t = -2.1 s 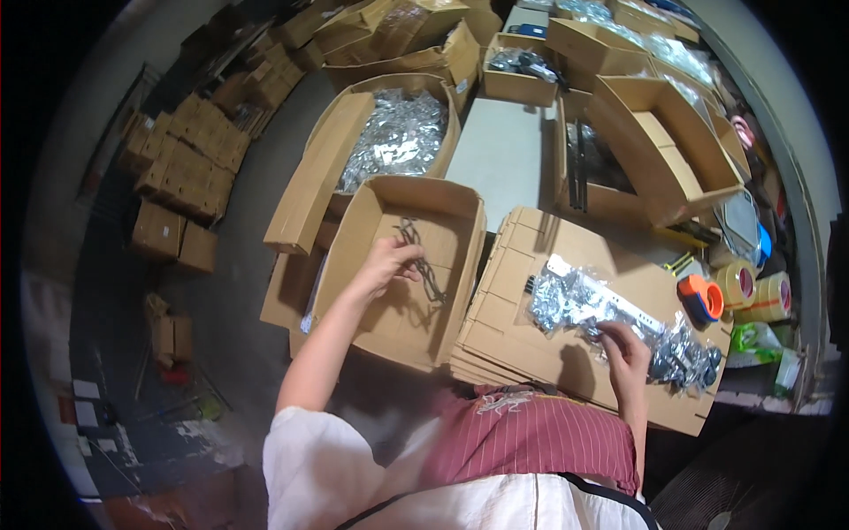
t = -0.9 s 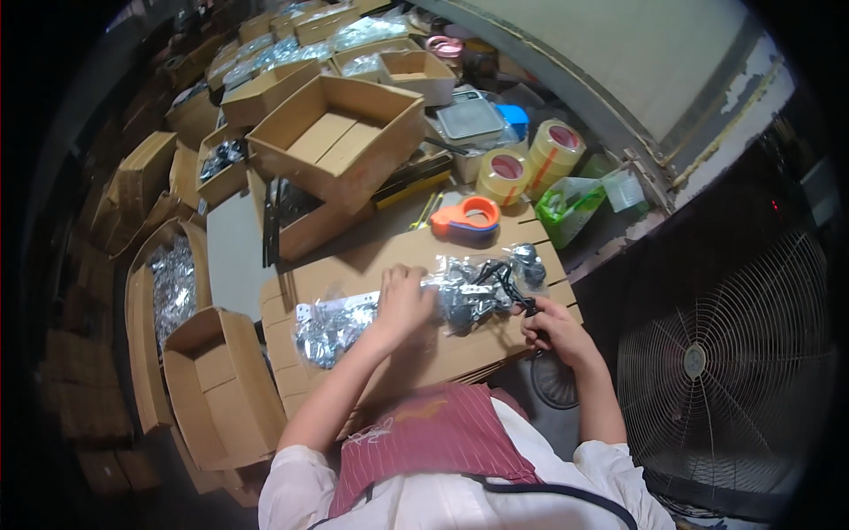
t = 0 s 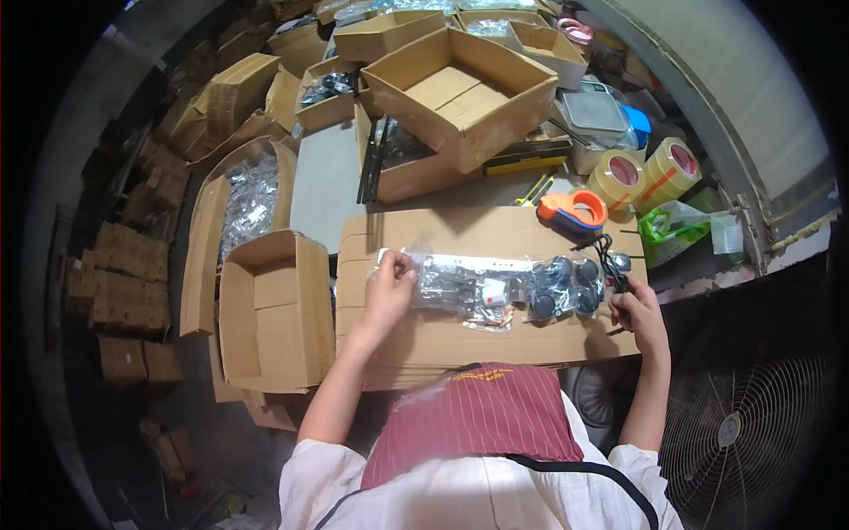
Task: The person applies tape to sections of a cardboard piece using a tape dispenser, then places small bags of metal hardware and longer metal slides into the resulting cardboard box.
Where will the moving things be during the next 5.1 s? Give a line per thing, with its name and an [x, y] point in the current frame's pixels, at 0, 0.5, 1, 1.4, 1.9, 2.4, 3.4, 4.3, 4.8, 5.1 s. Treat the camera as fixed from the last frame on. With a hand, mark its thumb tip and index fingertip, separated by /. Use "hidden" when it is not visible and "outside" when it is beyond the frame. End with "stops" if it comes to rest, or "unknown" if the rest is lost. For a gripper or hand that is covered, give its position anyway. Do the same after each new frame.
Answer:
orange and blue tape dispenser: [574, 212] [574, 212] [574, 212] [574, 212] [571, 209] [603, 142] [630, 164] stops
bag of black caster wheels: [564, 288] [569, 287] [590, 286] [592, 288] [569, 297] stops
left hand: [415, 273]/[405, 261] [531, 286]/[530, 247] [564, 316]/[564, 269] [562, 312]/[561, 268] [552, 290]/[547, 250] [465, 231]/[454, 206] [374, 237]/[362, 215] [464, 279]/[481, 261] [396, 365]/[399, 334] [396, 361]/[404, 336]
right hand: [618, 298]/[608, 285] [602, 293]/[591, 273] [609, 300]/[606, 264] [606, 275]/[609, 259] [582, 236]/[582, 212] [605, 170]/[611, 155] [446, 247]/[440, 232] [559, 352]/[557, 340] [537, 366]/[529, 336] [539, 363]/[525, 346]

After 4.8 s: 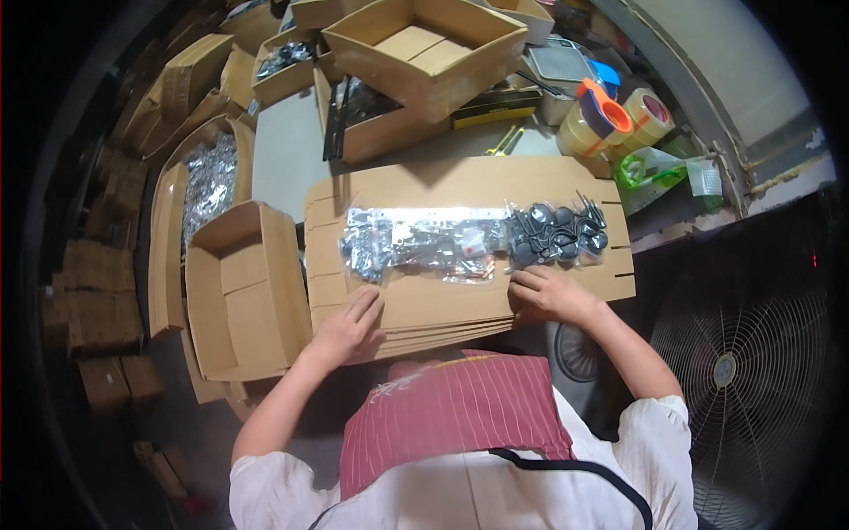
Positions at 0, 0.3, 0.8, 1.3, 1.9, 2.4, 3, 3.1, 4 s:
foldable cardboard box blank: [471, 245] [465, 243] [467, 239] [468, 246] [460, 252] [466, 245] [473, 246] [471, 247] [472, 270]
left hand: [378, 333]/[378, 299] [377, 329]/[384, 300] [389, 320]/[398, 300] [393, 334]/[394, 327] [396, 300]/[382, 256] [393, 229]/[389, 202] [382, 241]/[390, 225] [375, 249]/[385, 241] [417, 325]/[405, 270]
right hand: [525, 318]/[514, 287] [527, 314]/[511, 297] [527, 311]/[515, 295] [538, 302]/[543, 295] [516, 263]/[519, 220] [518, 273]/[519, 238] [571, 200]/[547, 166] [577, 201]/[555, 178] [547, 291]/[547, 225]

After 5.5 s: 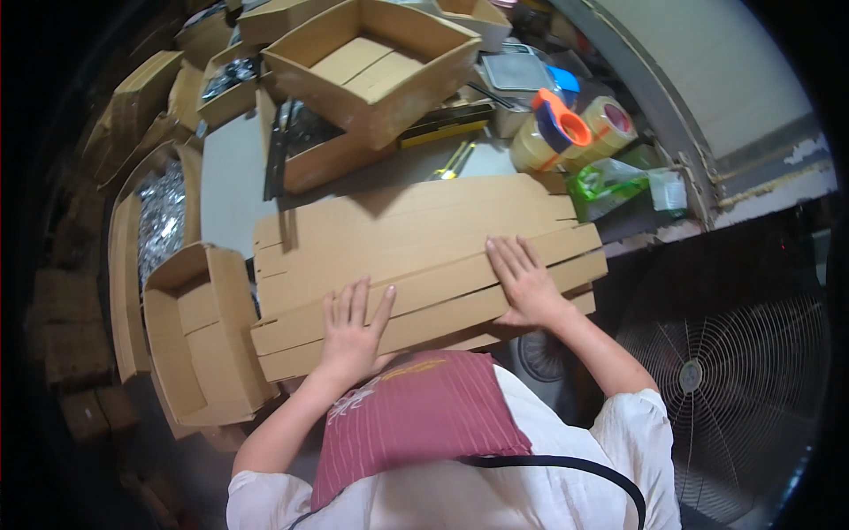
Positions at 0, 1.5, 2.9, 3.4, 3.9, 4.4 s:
foldable cardboard box blank: [438, 302] [433, 291] [453, 288] [449, 291] [439, 287] [438, 297]
left hand: [400, 354]/[391, 292] [387, 345]/[376, 276] [442, 330]/[442, 283] [457, 326]/[459, 280] [494, 313]/[498, 269] [496, 313]/[499, 270]
right hand: [493, 317]/[493, 246] [518, 308]/[536, 234] [555, 256]/[576, 222] [523, 261]/[512, 238] [521, 250]/[516, 236] [567, 135]/[563, 105]

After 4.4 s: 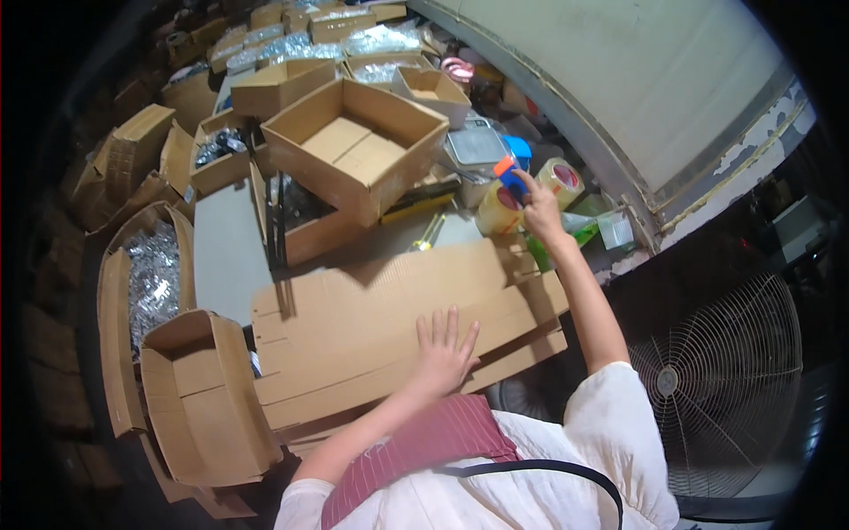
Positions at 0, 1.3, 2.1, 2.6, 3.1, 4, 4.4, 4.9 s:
orange and blue tape dispenser: [512, 180] [503, 271] [560, 385] [556, 387] [557, 385] [542, 382] [531, 362] [540, 361]
foldable cardboard box blank: [424, 355] [413, 363] [431, 352] [434, 344] [435, 346] [437, 342] [438, 340] [426, 345]
left hand: [477, 362]/[475, 324] [479, 362]/[477, 325] [470, 364]/[473, 324] [465, 364]/[461, 321] [464, 366]/[458, 326] [464, 363]/[460, 332] [494, 348]/[488, 308] [511, 333]/[500, 289]
right hand: [520, 198]/[515, 173] [490, 260]/[499, 256] [563, 401]/[569, 364] [556, 403]/[565, 369] [553, 406]/[566, 370] [540, 401]/[547, 370] [530, 366]/[527, 345] [530, 356]/[533, 344]

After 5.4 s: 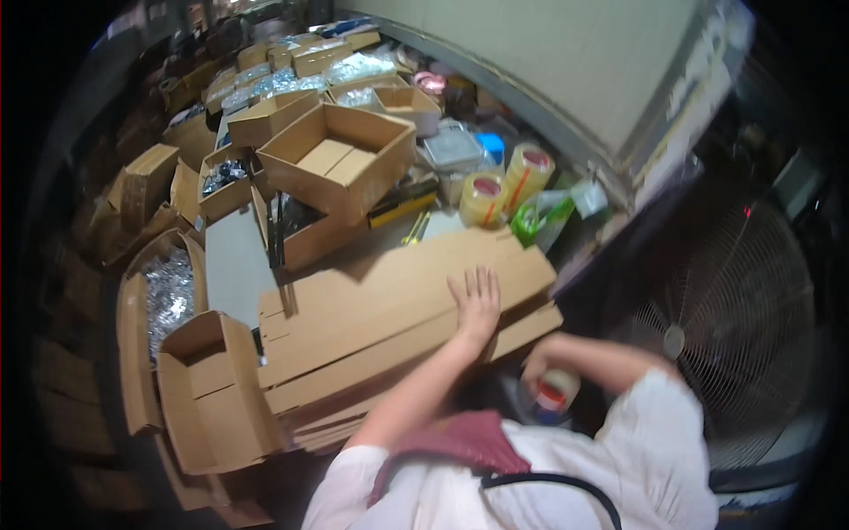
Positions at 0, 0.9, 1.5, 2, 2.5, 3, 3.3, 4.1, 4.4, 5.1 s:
orange and blue tape dispenser: [553, 395] [499, 455] [396, 342] [371, 325] [373, 278] [371, 296] [367, 289] [389, 439] [390, 437] [395, 418]
foldable cardboard box blank: [422, 338] [412, 332] [394, 344] [380, 350] [374, 348] [374, 352] [378, 349] [396, 348] stops
left hand: [490, 296]/[489, 271] [329, 401]/[329, 344] [357, 393]/[349, 358] [363, 396]/[353, 372] [362, 391]/[350, 360] [357, 392]/[346, 361] [370, 382]/[345, 346] [376, 388]/[342, 347] [371, 390]/[336, 352] [366, 392]/[369, 354]
right hand: [546, 394]/[538, 388] [496, 453]/[504, 435] [383, 337]/[399, 306] [340, 312]/[353, 305] [340, 282]/[348, 281] [338, 295]/[352, 290] [335, 293]/[351, 289] [400, 459]/[407, 411] [396, 462]/[405, 420] [401, 442]/[401, 402]

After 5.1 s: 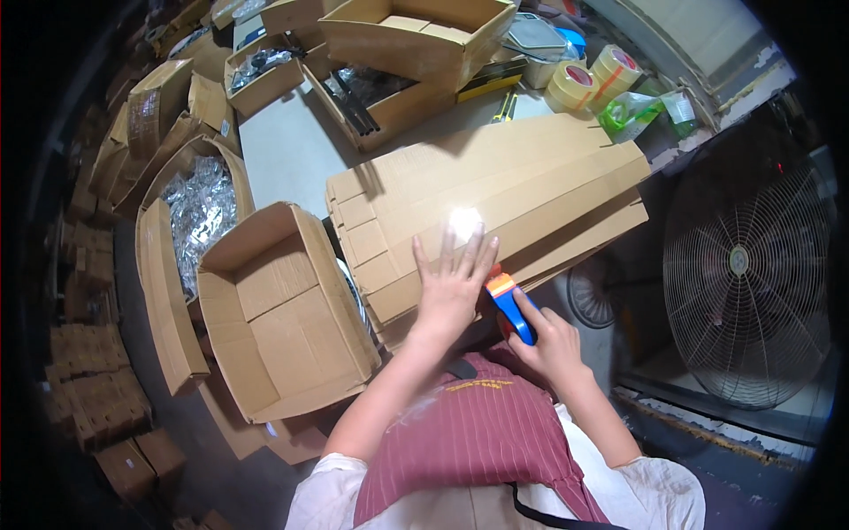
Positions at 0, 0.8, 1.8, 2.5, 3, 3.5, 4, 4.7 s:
orange and blue tape dispenser: [511, 310] [537, 203] [481, 147] [481, 147] [481, 147] [481, 147] [485, 152] [452, 268]
foldable cardboard box blank: [511, 225] [506, 233] [468, 243] [477, 253] [498, 264] [497, 277] [500, 254] [500, 273]
left hand: [471, 283]/[480, 238] [475, 263]/[473, 207] [409, 288]/[384, 294] [434, 320]/[434, 321] [445, 332]/[445, 329] [423, 329]/[438, 328] [422, 298]/[416, 305] [378, 324]/[418, 314]
right hand: [515, 337]/[519, 291] [549, 199]/[537, 179] [390, 271]/[355, 256] [451, 289]/[399, 275] [459, 306]/[426, 307] [455, 305]/[392, 294] [503, 169]/[505, 148] [471, 250]/[462, 258]

